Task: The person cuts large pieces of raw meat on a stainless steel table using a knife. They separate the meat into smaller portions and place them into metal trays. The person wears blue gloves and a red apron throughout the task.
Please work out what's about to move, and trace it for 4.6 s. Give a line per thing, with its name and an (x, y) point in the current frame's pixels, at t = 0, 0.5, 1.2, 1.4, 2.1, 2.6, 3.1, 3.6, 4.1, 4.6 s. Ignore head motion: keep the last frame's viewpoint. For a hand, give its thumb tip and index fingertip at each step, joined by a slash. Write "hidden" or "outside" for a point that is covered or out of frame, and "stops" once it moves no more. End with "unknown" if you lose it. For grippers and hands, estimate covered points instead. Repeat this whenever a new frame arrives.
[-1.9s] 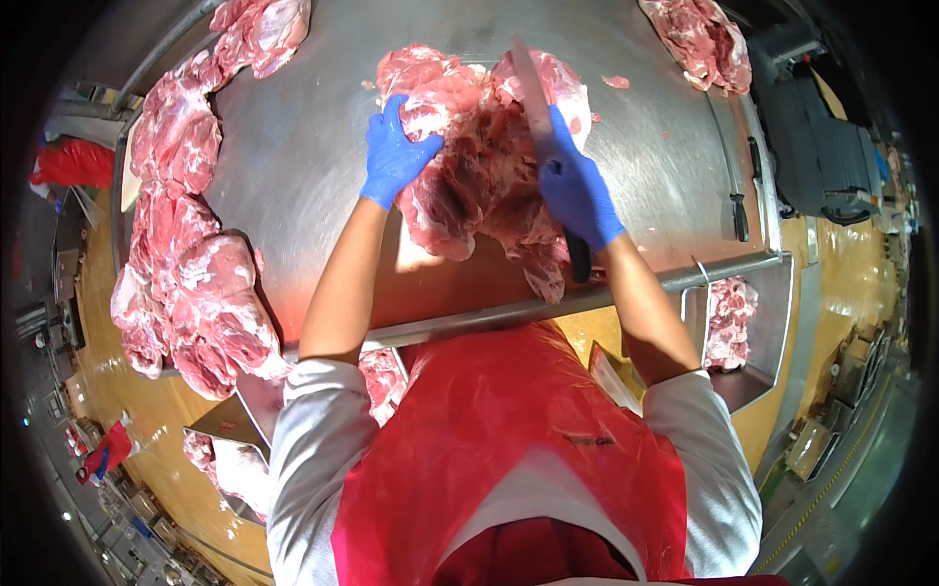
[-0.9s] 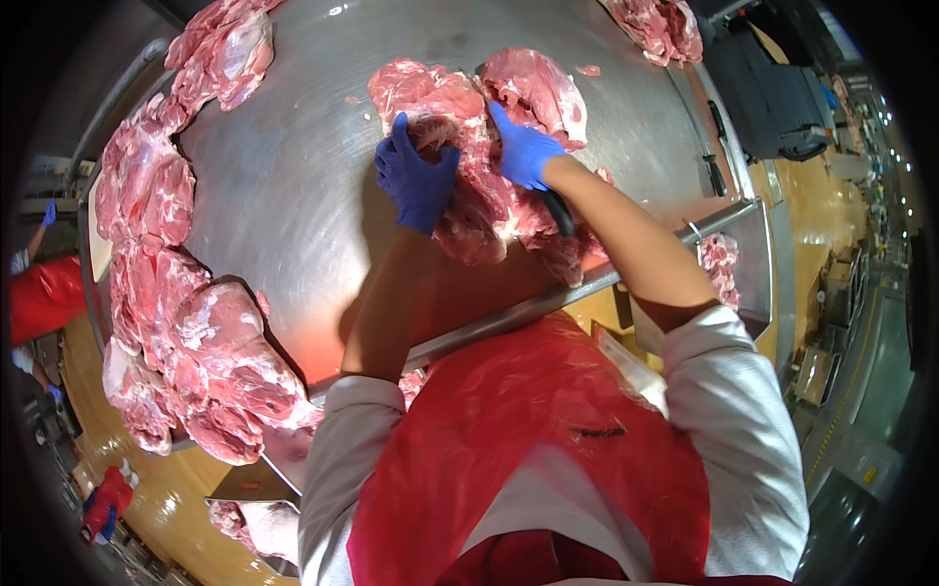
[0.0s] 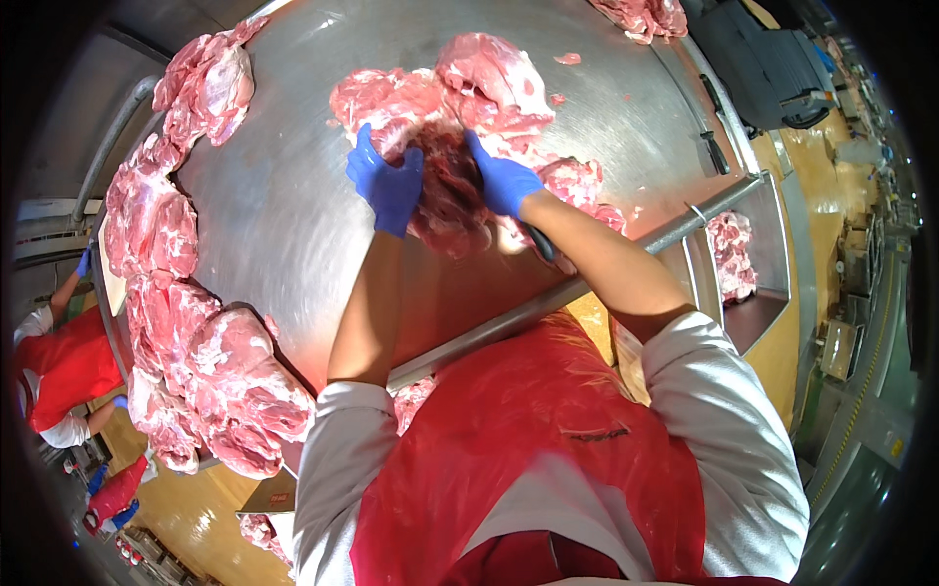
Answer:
large black-handled butcher knife: (496, 183) (519, 232) (490, 194) (489, 194) (494, 207) stops
large slab of raw meat: (458, 144) (468, 143) (438, 132) (440, 135) stops
left hand: (410, 150)/(358, 126) (393, 149)/(360, 136) (392, 144)/(342, 132) (393, 145)/(343, 131) (394, 146)/(345, 129) (392, 147)/(342, 130) (392, 147)/(343, 130) (333, 360)/(305, 363) (356, 372)/(334, 371) (332, 371)/(319, 377)
right hand: (488, 195)/(470, 137) (481, 212)/(472, 161) (490, 220)/(482, 168) (490, 220)/(484, 167) (526, 204)/(533, 165) (588, 227)/(592, 212) (586, 226)/(592, 210) (579, 232)/(586, 214) (566, 227)/(575, 207) (552, 225)/(562, 204)

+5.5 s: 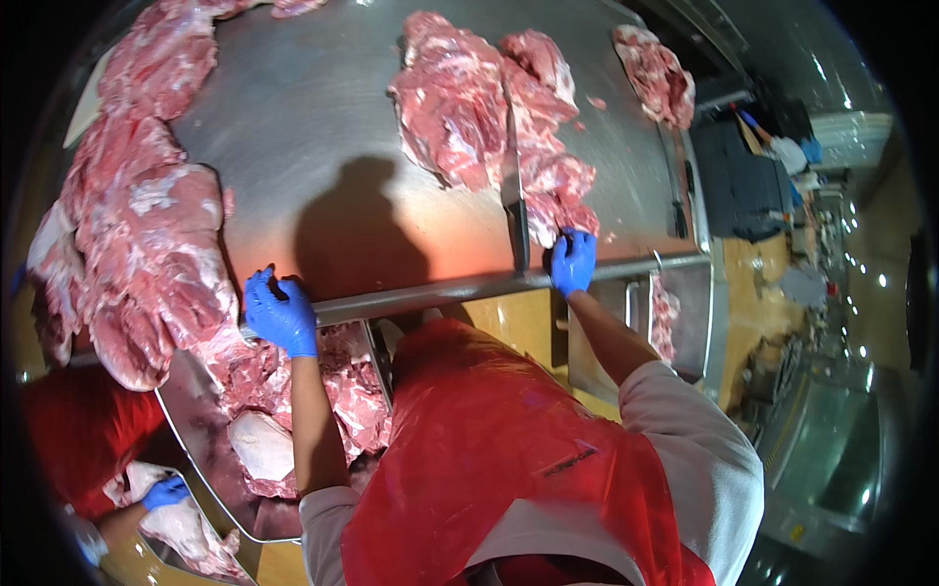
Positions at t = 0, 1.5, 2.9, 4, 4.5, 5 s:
left hand: (280, 279)/(274, 267) (281, 278)/(269, 265) (298, 356)/(297, 331) (329, 318)/(320, 306) (315, 310)/(307, 300) (300, 288)/(284, 280)
right hand: (565, 242)/(569, 233) (565, 240)/(570, 236) (556, 230)/(556, 222) (503, 214)/(510, 185) stops

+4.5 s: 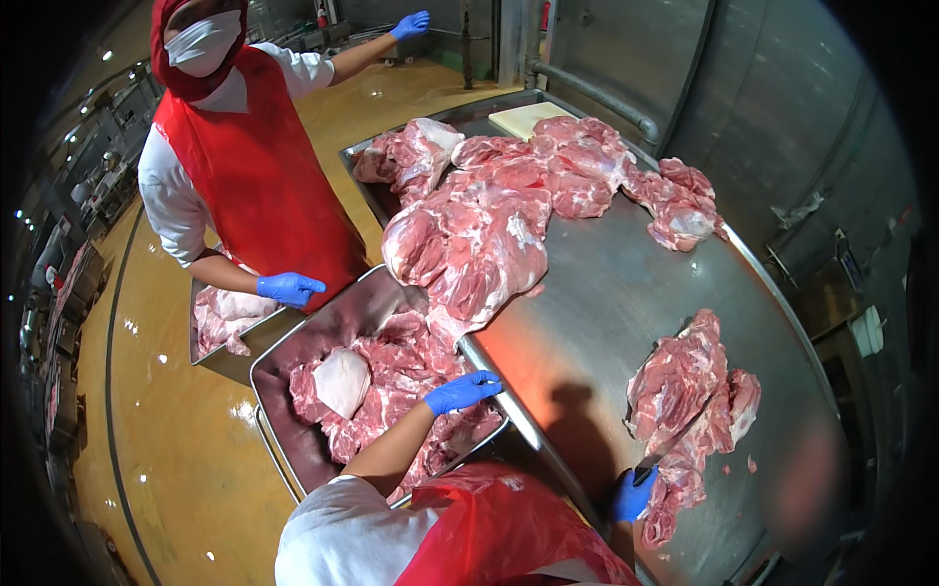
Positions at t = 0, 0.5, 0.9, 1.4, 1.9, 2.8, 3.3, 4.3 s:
large black-handled butcher knife: (656, 454) (657, 452) (655, 457) (659, 455) (658, 453) (651, 458) (657, 454) (734, 451)
left hand: (498, 387)/(498, 380) (506, 370)/(507, 356) (508, 373)/(510, 360) (503, 366)/(503, 351) (514, 373)/(510, 352) (511, 371)/(509, 353) (511, 371)/(508, 353) (633, 414)/(634, 394)
right hand: (632, 472)/(656, 462) (633, 471)/(659, 465) (634, 474)/(659, 468) (632, 469)/(655, 464) (633, 471)/(655, 467) (633, 469)/(655, 463) (630, 473)/(653, 466) (711, 486)/(711, 483)

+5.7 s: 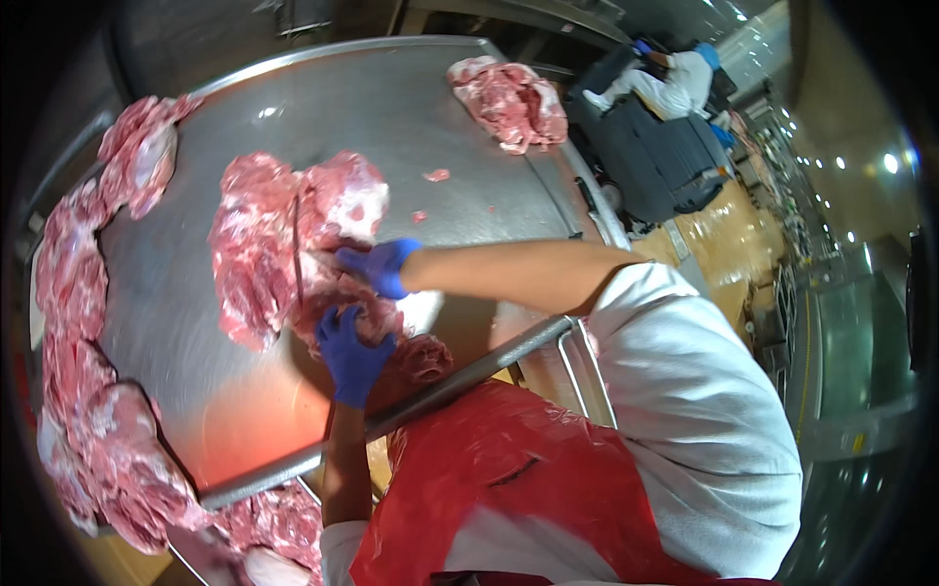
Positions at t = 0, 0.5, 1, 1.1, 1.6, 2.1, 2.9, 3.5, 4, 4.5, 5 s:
large black-handled butcher knife: (335, 258) (367, 281) (376, 276) (378, 272) (415, 277) (422, 255) (366, 275) (387, 294) (406, 271) (341, 268) (369, 328)
large slab of raw meat: (301, 249) (304, 262) (304, 270) (305, 267) (290, 275) (319, 276) (319, 288) (333, 286) (325, 287) (324, 286) (338, 289)
left hand: (387, 336)/(359, 307) (385, 342)/(358, 311) (372, 360)/(351, 326) (372, 364)/(350, 328) (326, 368)/(302, 352) (353, 339)/(334, 335) (313, 323)/(283, 289) (309, 311)/(281, 280) (319, 363)/(289, 333) (328, 356)/(309, 334) (308, 328)/(298, 308)
right hand: (368, 284)/(346, 262) (411, 302)/(369, 274) (427, 284)/(383, 268) (423, 281)/(387, 266) (446, 282)/(421, 261) (431, 279)/(423, 256) (362, 279)/(356, 274) (408, 324)/(400, 305) (428, 299)/(420, 287) (351, 290)/(343, 245) (390, 371)/(379, 327)

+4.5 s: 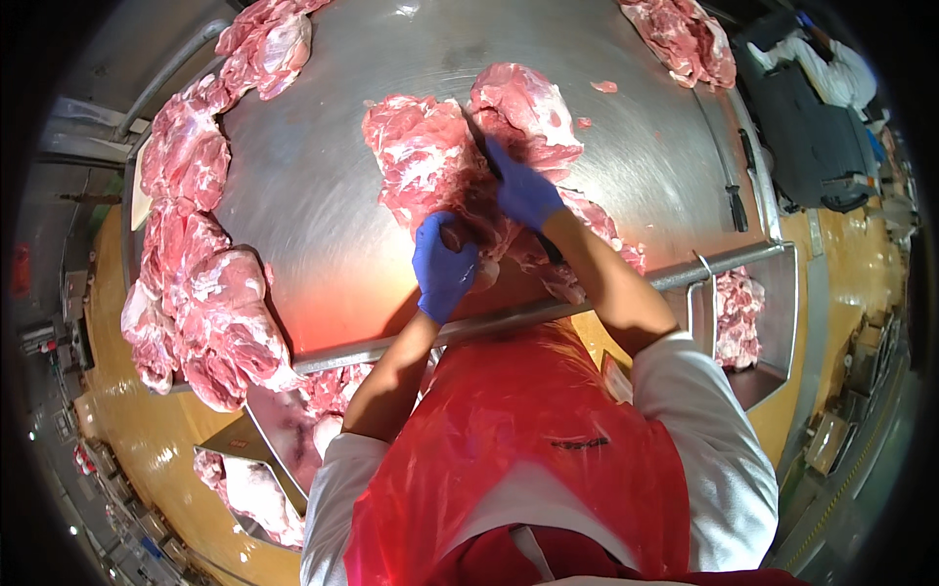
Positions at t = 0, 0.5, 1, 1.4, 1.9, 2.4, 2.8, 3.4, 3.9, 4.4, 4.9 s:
large black-handled butcher knife: (493, 158) (511, 223) (525, 272) (492, 218) (541, 313) (497, 295) (467, 254) (346, 148) (592, 206) (506, 158) (493, 178)
large slab of raw meat: (472, 173) (488, 178) (489, 173) (451, 178) (443, 198) (444, 205) (429, 205) (369, 253) (305, 276) stops
rounded cut of raw meat: hidden hidden hidden hidden hidden hidden hidden hidden (373, 161) (471, 123) (505, 153)
ragged flat cut of raw meat: hidden hidden hidden hidden hidden hidden hidden hidden (463, 270) (469, 261) (484, 238)
left hand: (466, 243)/(449, 218) (450, 212)/(441, 191) (424, 158)/(429, 146) (373, 206)/(376, 185) (369, 267)/(366, 237) (367, 277)/(363, 246) (372, 300)/(359, 281) (351, 342)/(340, 333) (397, 186)/(357, 159) (421, 209)/(401, 206) (439, 193)/(430, 193)
right hand: (500, 182)/(498, 135) (523, 271)/(522, 224) (536, 294)/(531, 250) (521, 277)/(521, 228) (557, 326)/(554, 340) (506, 289)/(504, 319) (479, 257)/(481, 281) (324, 114)/(329, 146) (593, 223)/(590, 234) (531, 186)/(535, 183) (501, 203)/(506, 188)

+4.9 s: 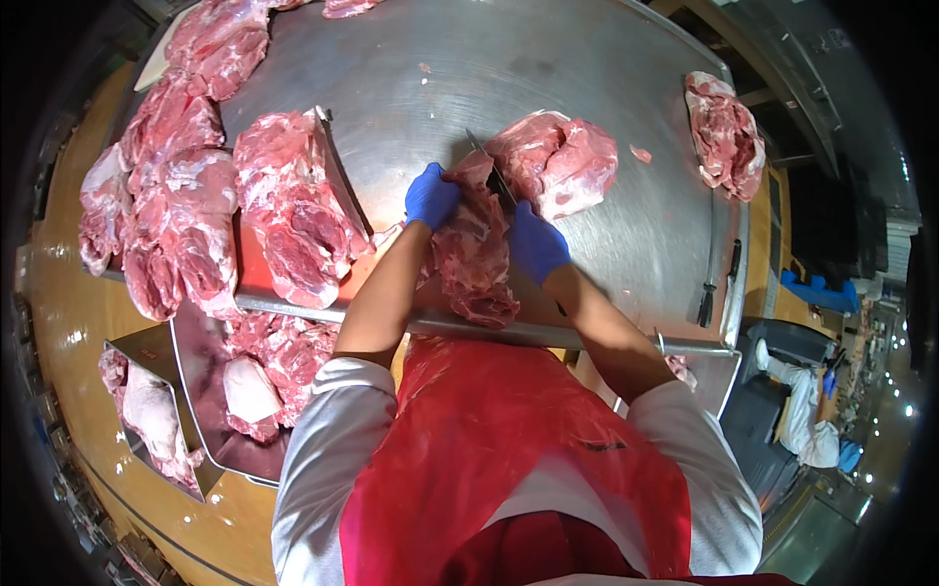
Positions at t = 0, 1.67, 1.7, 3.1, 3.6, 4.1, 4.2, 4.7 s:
large black-handled butcher knife: (505, 190) (493, 214) (494, 219) (584, 262) (514, 267) (405, 243) (409, 232) (491, 154)
large slab of raw meat: (296, 205) (296, 205) (296, 205) (296, 205) (296, 205) (266, 215) (266, 209) (325, 169)
rounded cut of raw meat: (558, 164) (558, 164) (558, 164) (546, 220) (447, 329) (291, 385) stops
ragged flat cut of raw meat: (472, 242) (441, 250) (441, 252) (404, 218) stops
left hand: (447, 183)/(437, 179) (414, 189)/(424, 178) (418, 189)/(428, 179) (546, 154)/(534, 161) (393, 332)/(394, 311) (253, 265)/(233, 254) (262, 230)/(241, 221) (343, 214)/(296, 202)
right hand: (503, 216)/(512, 204) (497, 226)/(501, 222) (502, 230)/(505, 222) (582, 269)/(569, 269) (511, 294)/(498, 294) (407, 270)/(409, 272) (413, 255)/(416, 258) (481, 181)/(486, 182)

